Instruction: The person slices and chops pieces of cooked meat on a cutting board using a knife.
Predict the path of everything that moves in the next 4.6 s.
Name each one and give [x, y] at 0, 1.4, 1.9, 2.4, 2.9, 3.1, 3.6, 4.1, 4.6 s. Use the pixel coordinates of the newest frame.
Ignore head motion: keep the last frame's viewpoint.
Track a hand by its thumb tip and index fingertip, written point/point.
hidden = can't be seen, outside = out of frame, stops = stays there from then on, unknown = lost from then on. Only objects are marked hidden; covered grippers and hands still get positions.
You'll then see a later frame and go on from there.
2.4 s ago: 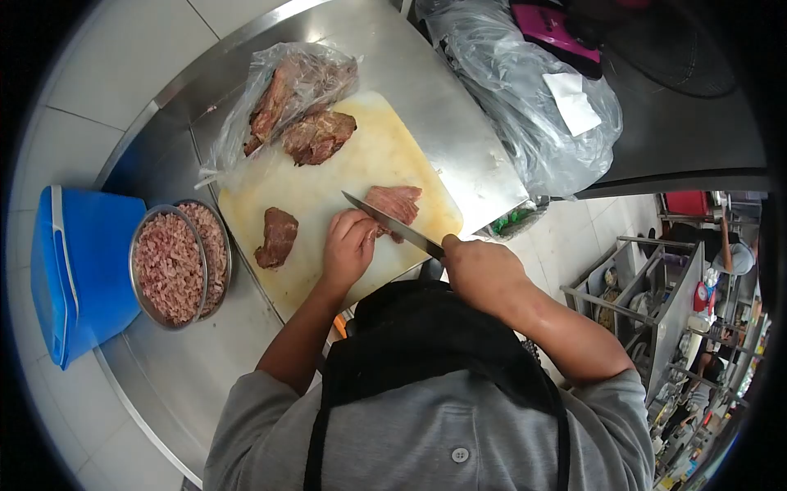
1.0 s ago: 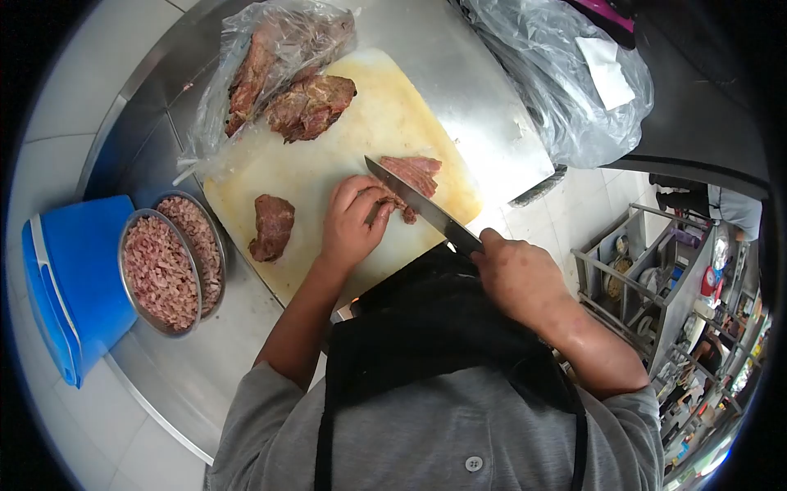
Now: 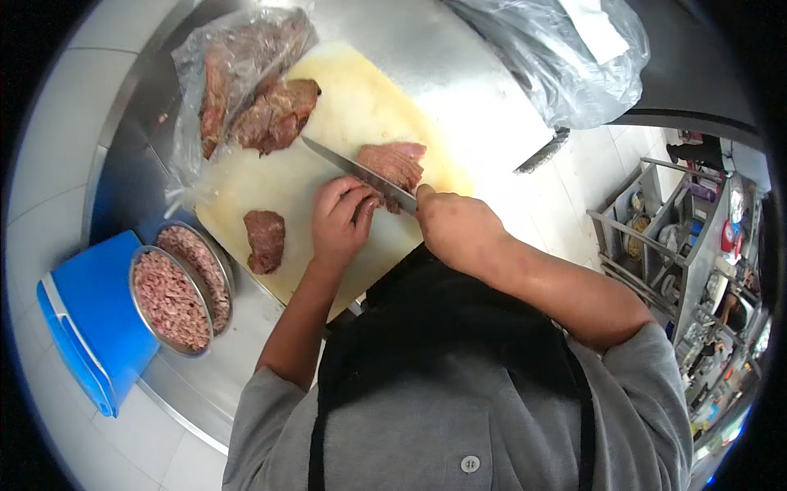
large kitchen knife: [375, 182] [453, 164] [464, 182] [427, 171] [396, 158] [408, 166] [420, 179] [405, 167] [419, 180]
sliced cooked meat: [390, 169] [378, 184] [332, 204] stops
small portion of meat strips: hidden [406, 155] [406, 174] [407, 171] [402, 170] [404, 171] [404, 172] [400, 171] [400, 166]
left hand: [371, 201]/[367, 191] [397, 200]/[398, 167] [395, 178]/[399, 162] [400, 181]/[406, 179] [395, 175]/[403, 173] [397, 178]/[405, 176] [396, 177]/[403, 176] [392, 177]/[399, 175] [394, 177]/[395, 178]
right hand: [436, 217]/[436, 211] [511, 209]/[514, 202] [516, 222]/[525, 217] [499, 220]/[495, 207] [469, 204]/[471, 198] [483, 214]/[482, 206] [489, 224]/[488, 217] [463, 215]/[473, 211] [483, 230]/[481, 222]

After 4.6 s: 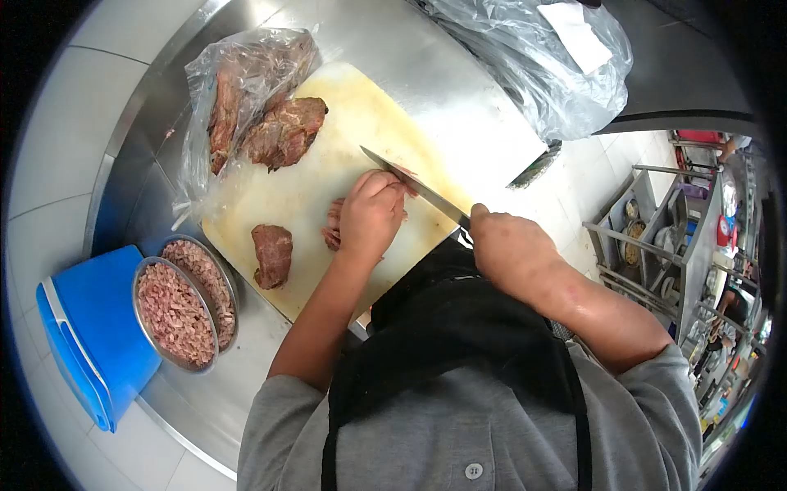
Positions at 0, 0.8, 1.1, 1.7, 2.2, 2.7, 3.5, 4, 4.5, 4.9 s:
large kitchen knife: [423, 191] [425, 203] [427, 214] [409, 201] [416, 223] [414, 216] [423, 210] [396, 215] [369, 205] [360, 203]
sliced cooked meat: [334, 223] [334, 223] [334, 223] [334, 223] [325, 207] [330, 208] [362, 206] [378, 208] [383, 217] [381, 216]
left hand: [399, 190]/[400, 191] [392, 211]/[388, 205] [397, 213]/[394, 208] [390, 213]/[390, 208] [376, 228]/[353, 204] [369, 222]/[358, 199] [387, 237]/[352, 198] [368, 223]/[364, 214] [367, 215]/[365, 209] [366, 217]/[361, 210]
right hand: [486, 236]/[483, 229] [475, 247]/[470, 233] [476, 255]/[470, 243] [457, 245]/[450, 232] [466, 266]/[460, 251] [461, 261]/[457, 248] [482, 248]/[481, 238] [467, 249]/[468, 240] [446, 238]/[445, 228] [438, 237]/[437, 227]

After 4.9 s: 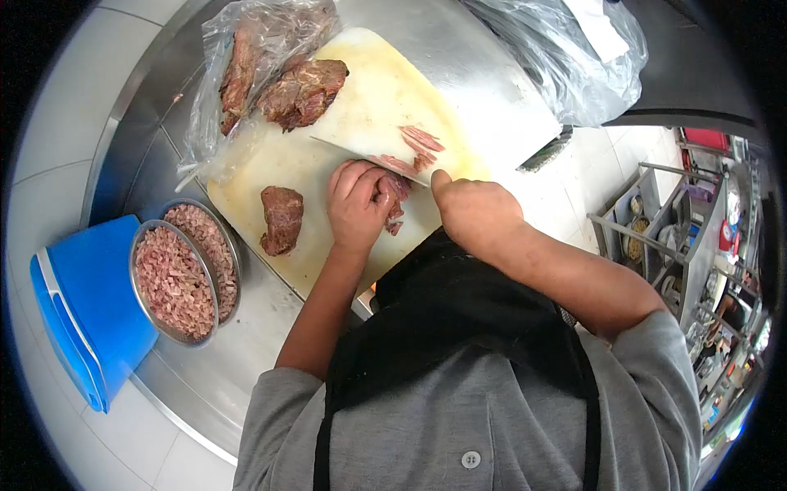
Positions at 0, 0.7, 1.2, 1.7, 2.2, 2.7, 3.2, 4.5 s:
large kitchen knife: [380, 164] [391, 175] [376, 166] [387, 173] [388, 180] [381, 176] [401, 192] [373, 191]
left hand: [384, 180]/[380, 172] [379, 181]/[378, 176] [379, 183]/[377, 179] [379, 182]/[378, 178] [369, 198]/[372, 184] [370, 197]/[374, 184] [369, 194]/[370, 186] [376, 207]/[377, 196]
right hand: [460, 203]/[459, 193] [466, 215]/[462, 204] [454, 208]/[451, 196] [457, 210]/[453, 199] [468, 219]/[464, 207] [462, 215]/[458, 204] [476, 230]/[473, 219] [454, 232]/[451, 218]

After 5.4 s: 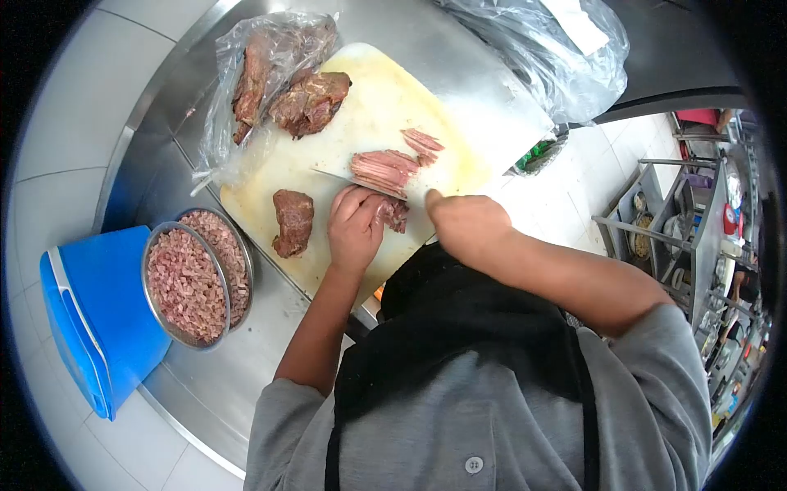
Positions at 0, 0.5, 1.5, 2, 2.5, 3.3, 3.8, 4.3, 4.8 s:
large kitchen knife: [375, 189] [390, 200] [399, 193] [398, 201] [398, 199] [392, 199] [395, 194] [382, 200] [385, 203]
left hand: [379, 207]/[379, 196] [374, 210]/[376, 198] [374, 209]/[373, 200] [369, 208]/[367, 202] [360, 213]/[359, 208] [371, 209]/[371, 203] [374, 216]/[374, 209] [369, 214]/[369, 210] [367, 230]/[361, 214]
right hand: [456, 224]/[450, 214] [466, 228]/[462, 218] [479, 219]/[473, 208] [473, 224]/[469, 213] [477, 222]/[471, 211] [468, 222]/[462, 210] [469, 219]/[466, 209] [461, 220]/[456, 210] [447, 230]/[442, 222]

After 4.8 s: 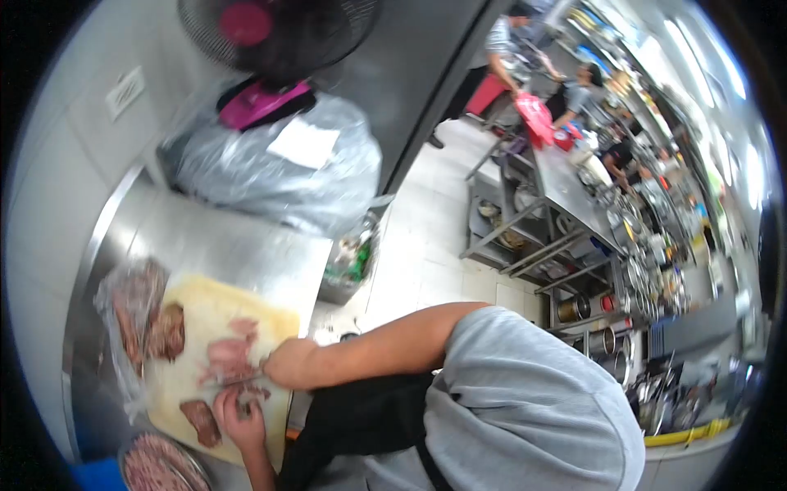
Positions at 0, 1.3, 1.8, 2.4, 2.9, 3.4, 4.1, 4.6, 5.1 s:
large kitchen knife: [239, 378] [255, 378] [240, 383] [245, 385] [236, 378] [292, 300] [283, 306] [313, 288] [307, 295]
sliced cooked meat: [231, 363] [236, 360] [234, 360] [233, 361] [233, 358] [244, 362] [251, 374] [260, 379] [253, 374]
left hand: [248, 401]/[236, 392] [243, 397]/[239, 392] [243, 395]/[240, 391] [242, 396]/[238, 392] [245, 396]/[238, 394] [262, 384]/[232, 341] [225, 361]/[199, 366] [264, 334]/[259, 315] [238, 358]/[226, 349]
right hand: [286, 373]/[284, 370] [298, 363]/[295, 357] [290, 368]/[286, 364] [293, 370]/[288, 365] [286, 365]/[283, 361] [328, 312]/[337, 303] [320, 314]/[327, 305] [348, 302]/[353, 293] [343, 307]/[348, 298]

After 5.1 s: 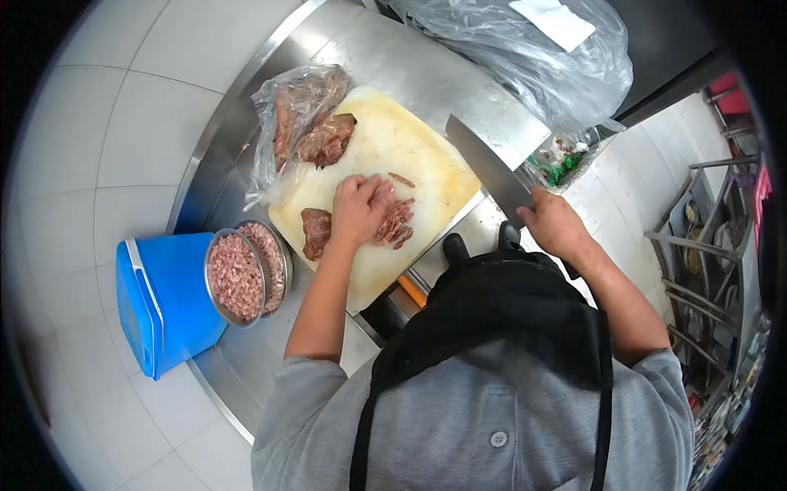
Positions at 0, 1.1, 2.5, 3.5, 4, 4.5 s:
large kitchen knife: [494, 173] [464, 180] [392, 180] [387, 182] stops
sliced cooked meat: [391, 217] [391, 215] [400, 197] [400, 200] [395, 198] [396, 192]
left hand: [385, 194]/[378, 180] [406, 230]/[372, 187] [393, 199]/[387, 189] [383, 196]/[380, 193] [410, 212]/[373, 188] [402, 207]/[392, 199]
right hand: [524, 209]/[535, 203] [503, 209]/[512, 203] [458, 194]/[455, 185] [445, 194]/[442, 187] [445, 192]/[441, 187] [455, 204]/[451, 195]

